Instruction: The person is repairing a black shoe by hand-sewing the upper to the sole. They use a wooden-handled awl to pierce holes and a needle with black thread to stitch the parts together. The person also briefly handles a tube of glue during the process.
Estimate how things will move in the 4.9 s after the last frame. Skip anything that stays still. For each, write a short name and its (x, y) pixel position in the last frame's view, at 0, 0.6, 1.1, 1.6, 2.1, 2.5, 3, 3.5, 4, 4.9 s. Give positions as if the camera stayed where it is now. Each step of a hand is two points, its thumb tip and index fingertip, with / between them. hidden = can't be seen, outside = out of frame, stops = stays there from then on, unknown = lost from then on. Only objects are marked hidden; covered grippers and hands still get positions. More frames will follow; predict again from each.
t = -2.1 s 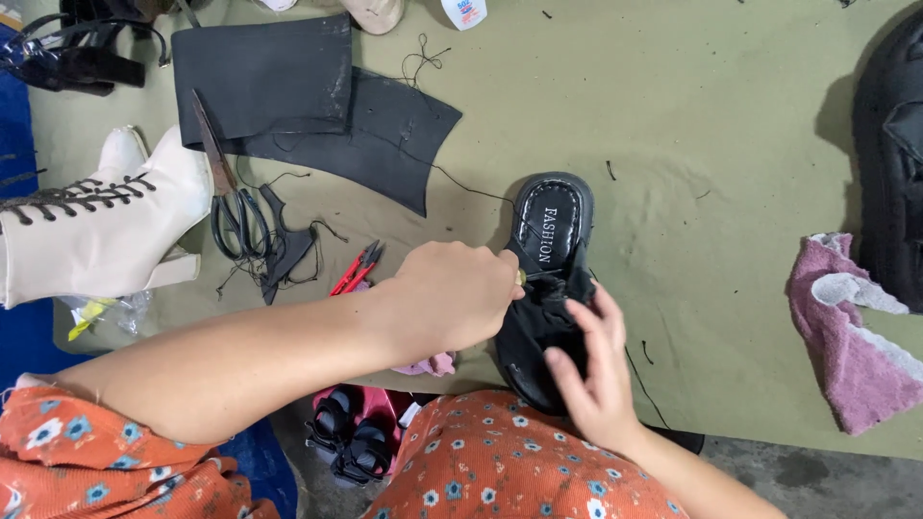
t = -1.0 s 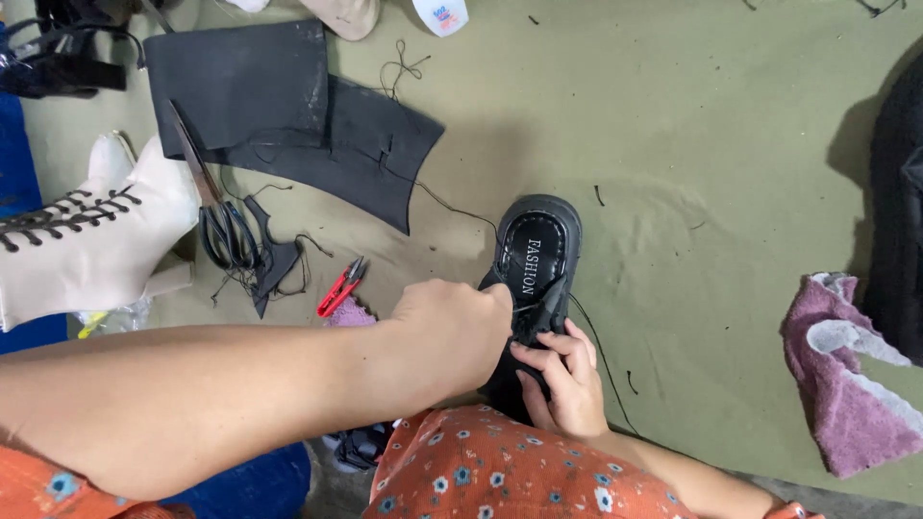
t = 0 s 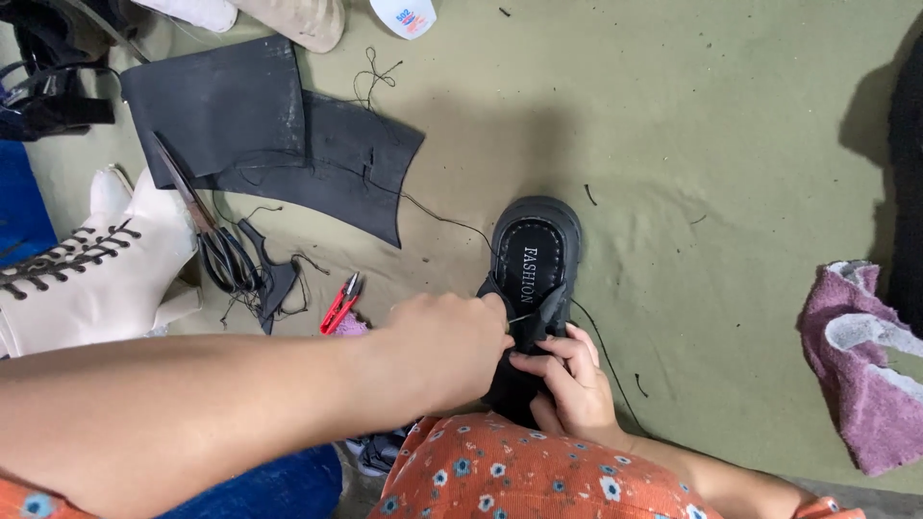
wooden-handled awl: (506, 323) (510, 322) (514, 317) (521, 316) (519, 313) (521, 316) (523, 316) (526, 315) (531, 314) (540, 315)
left hand: (503, 339)/(477, 335) (505, 342)/(484, 341) (510, 335)/(486, 326) (479, 353)/(490, 353) (512, 328)/(490, 321) (515, 334)/(491, 328) (513, 332)/(493, 325) (519, 329)/(494, 322) (520, 329)/(505, 319) (542, 327)/(511, 325)

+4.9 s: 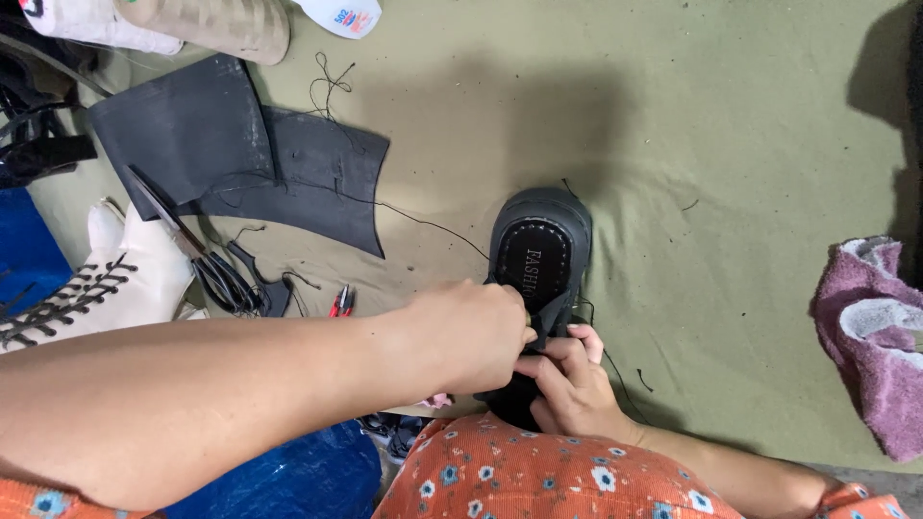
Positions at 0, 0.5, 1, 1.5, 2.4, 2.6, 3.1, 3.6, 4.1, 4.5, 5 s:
black sandal with FASHION insole: (537, 306) (536, 306) (495, 368) (456, 396) (450, 395) (450, 394) (433, 401) (450, 397) (478, 395) (483, 391) (486, 393)
wooden-handled awl: (525, 323) (533, 325) (447, 372) (395, 394) (391, 396) (392, 395) (382, 390) (402, 378) (426, 366) (431, 361) (431, 361)
black sewing thread: (453, 232) (453, 232) (453, 232) (453, 232) (453, 232) (453, 232) (631, 321) (618, 315) (664, 288) (653, 262) (605, 291)
left hand: (527, 336)/(497, 335) (539, 333)/(506, 329) (446, 389)/(435, 363) (399, 414)/(406, 390) (400, 415)/(386, 400) (401, 412)/(388, 404) (399, 404)/(368, 392) (416, 394)/(391, 380) (441, 387)/(422, 369) (448, 382)/(424, 366) (449, 382)/(428, 367)
right hand: (558, 391)/(515, 362) (557, 389)/(518, 360) (556, 418)/(561, 381) (493, 444)/(496, 401) (483, 442)/(506, 423) (484, 435)/(511, 424) (613, 417)/(600, 408) (556, 389)/(539, 401) (599, 329)/(579, 305) (577, 324)/(582, 332) (551, 368)/(569, 346)

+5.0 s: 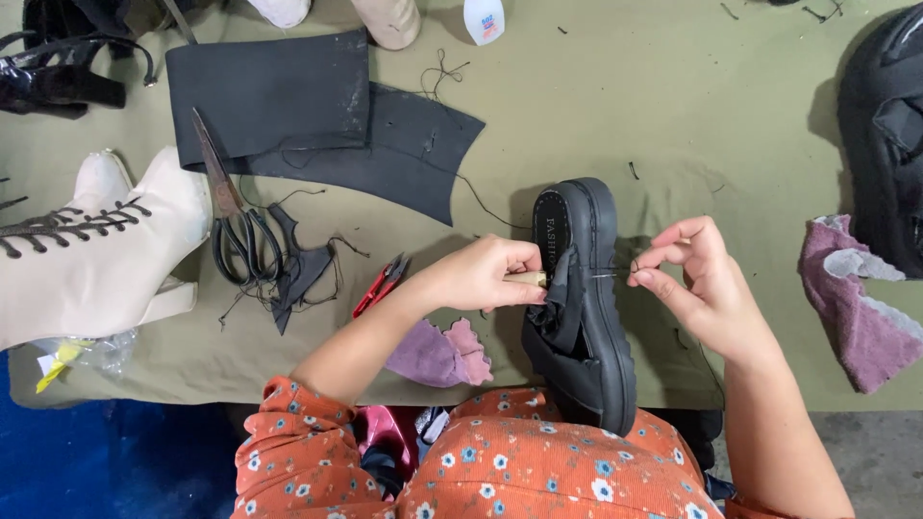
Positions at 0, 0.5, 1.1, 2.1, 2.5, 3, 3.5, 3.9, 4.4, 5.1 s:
black sandal with FASHION insole: (580, 303) (581, 304) (579, 308) (596, 302) (595, 297) (595, 293) (606, 291) (604, 286) (603, 285) (610, 282)
wooden-handled awl: (526, 278) (528, 278) (525, 282) (538, 280) (543, 279) (545, 275) (554, 272) (561, 270) (556, 271) (553, 270)
black sewing thread: (632, 268) (618, 275) (618, 285) (613, 276) (614, 282) (611, 284) (619, 284) (619, 287) (622, 282) (618, 279)
left hand: (543, 297)/(520, 286) (542, 298)/(527, 289) (534, 293)/(530, 284) (553, 291)/(561, 259) (553, 288)/(561, 269) (549, 287)/(558, 280) (567, 279)/(587, 229) (569, 273)/(586, 247) (567, 267)/(585, 250) (580, 264)/(603, 233)
right hand: (644, 271)/(662, 248) (630, 281)/(642, 256) (628, 292)/(624, 265) (620, 279)/(608, 261) (629, 283)/(617, 268) (625, 284)/(616, 269) (635, 278)/(619, 267) (638, 275)/(622, 263) (641, 275)/(625, 263) (645, 274)/(626, 261)

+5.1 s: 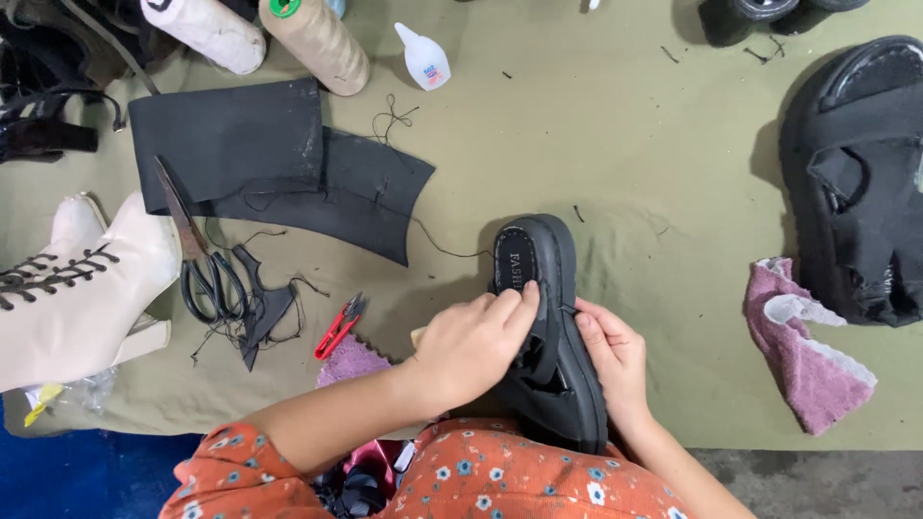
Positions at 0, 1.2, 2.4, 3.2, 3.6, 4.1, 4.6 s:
wooden-handled awl: (483, 324) (491, 326) (563, 300) (528, 280) (551, 274) (564, 286) (521, 306)
black sewing thread: (577, 310) (584, 309) (597, 293) (565, 289) (576, 288) (586, 284) (586, 295)
left hand: (509, 318)/(532, 287) (500, 312)/(538, 286) (567, 312)/(565, 304) (560, 297)/(560, 290) (552, 294)/(541, 293) (557, 290)/(558, 294) (578, 301)/(571, 307)
right hand: (587, 317)/(571, 303) (593, 314)/(594, 297) (586, 332)/(651, 275) (570, 309)/(583, 283) (583, 295)/(589, 292) (585, 293)/(601, 288) (589, 290)/(601, 291)

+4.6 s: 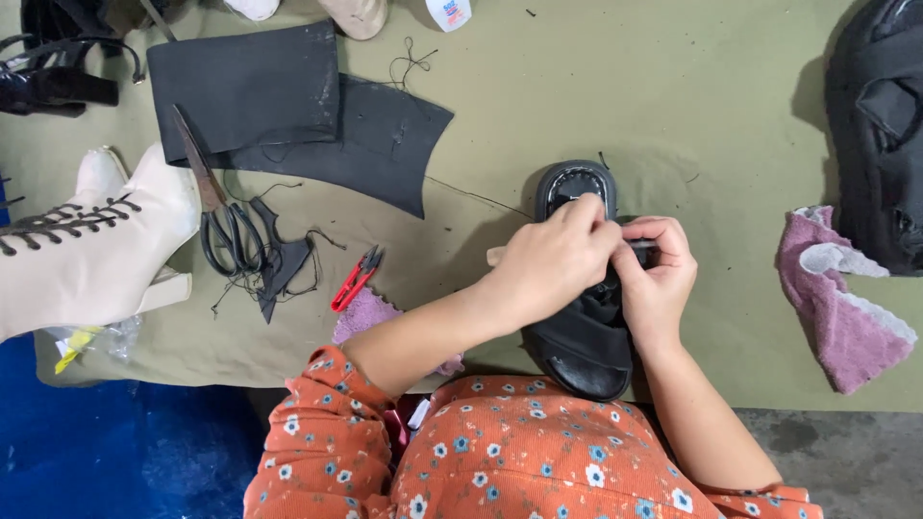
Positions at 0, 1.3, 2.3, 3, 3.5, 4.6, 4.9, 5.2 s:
black sandal with FASHION insole: (580, 281) (585, 281) (584, 285) (582, 286) (582, 284) (592, 277) (602, 282) (603, 293)
wooden-handled awl: (541, 248) hidden (566, 203) (562, 209) (564, 205) (547, 320) stops
black sewing thread: (609, 239) (438, 247) (647, 270) (688, 308) (694, 305) (654, 240) (653, 296) (654, 345)
left hand: (601, 242)/(594, 248) (32, 310)/(51, 303) (622, 191)/(600, 202) (621, 187)/(592, 210) (622, 187)/(593, 209) (578, 300)/(581, 319) (583, 303)/(577, 321) (595, 328)/(572, 313)
right hand: (612, 237)/(624, 237) (638, 300)/(652, 281) (710, 264)/(709, 275) (806, 336)/(797, 353) (794, 326)/(800, 339) (662, 248)/(659, 234) (654, 299)/(656, 304) (662, 358)/(655, 362)

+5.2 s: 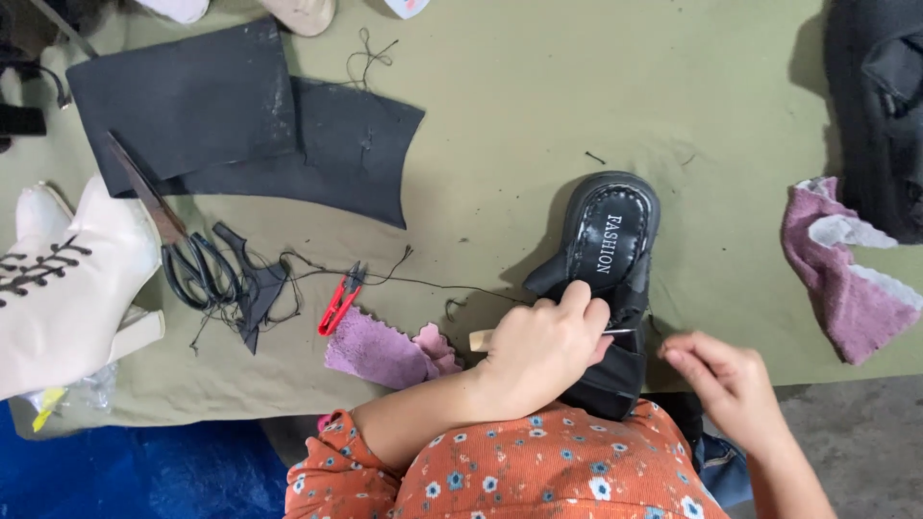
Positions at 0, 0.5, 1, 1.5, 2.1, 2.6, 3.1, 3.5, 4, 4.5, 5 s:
black sandal with FASHION insole: (604, 293) (609, 300) (584, 295) (588, 297) (590, 299) (594, 296) (597, 286) (610, 295) (616, 299) (617, 301) (622, 305)
wooden-handled awl: (545, 337) (552, 348) (548, 355) (547, 352) (549, 356) (558, 340) (533, 365) (536, 382) (537, 375) (534, 370) (528, 369)
black sewing thread: (662, 342) (727, 395) (711, 265) (638, 284) (701, 248) (649, 256) (745, 324) (746, 325) (744, 319) (741, 318) (735, 315)
left hand: (602, 336)/(577, 325) (594, 328)/(593, 344) (558, 345)/(553, 342) (556, 343)/(543, 342) (562, 345)/(550, 344) (567, 331)/(549, 333) (577, 352)/(579, 360) (577, 371)/(585, 380) (582, 368)/(584, 370) (582, 367)/(593, 374) (574, 363)/(597, 374)
right hand: (672, 355)/(664, 358) (751, 397)/(738, 377) (775, 277)/(787, 208) (632, 294)/(638, 287) (724, 238)/(705, 260) (647, 275)/(643, 271) (652, 284)/(658, 307) (653, 298)/(669, 323) (658, 297)/(676, 320) (662, 305)/(683, 326) (668, 318)/(683, 336)

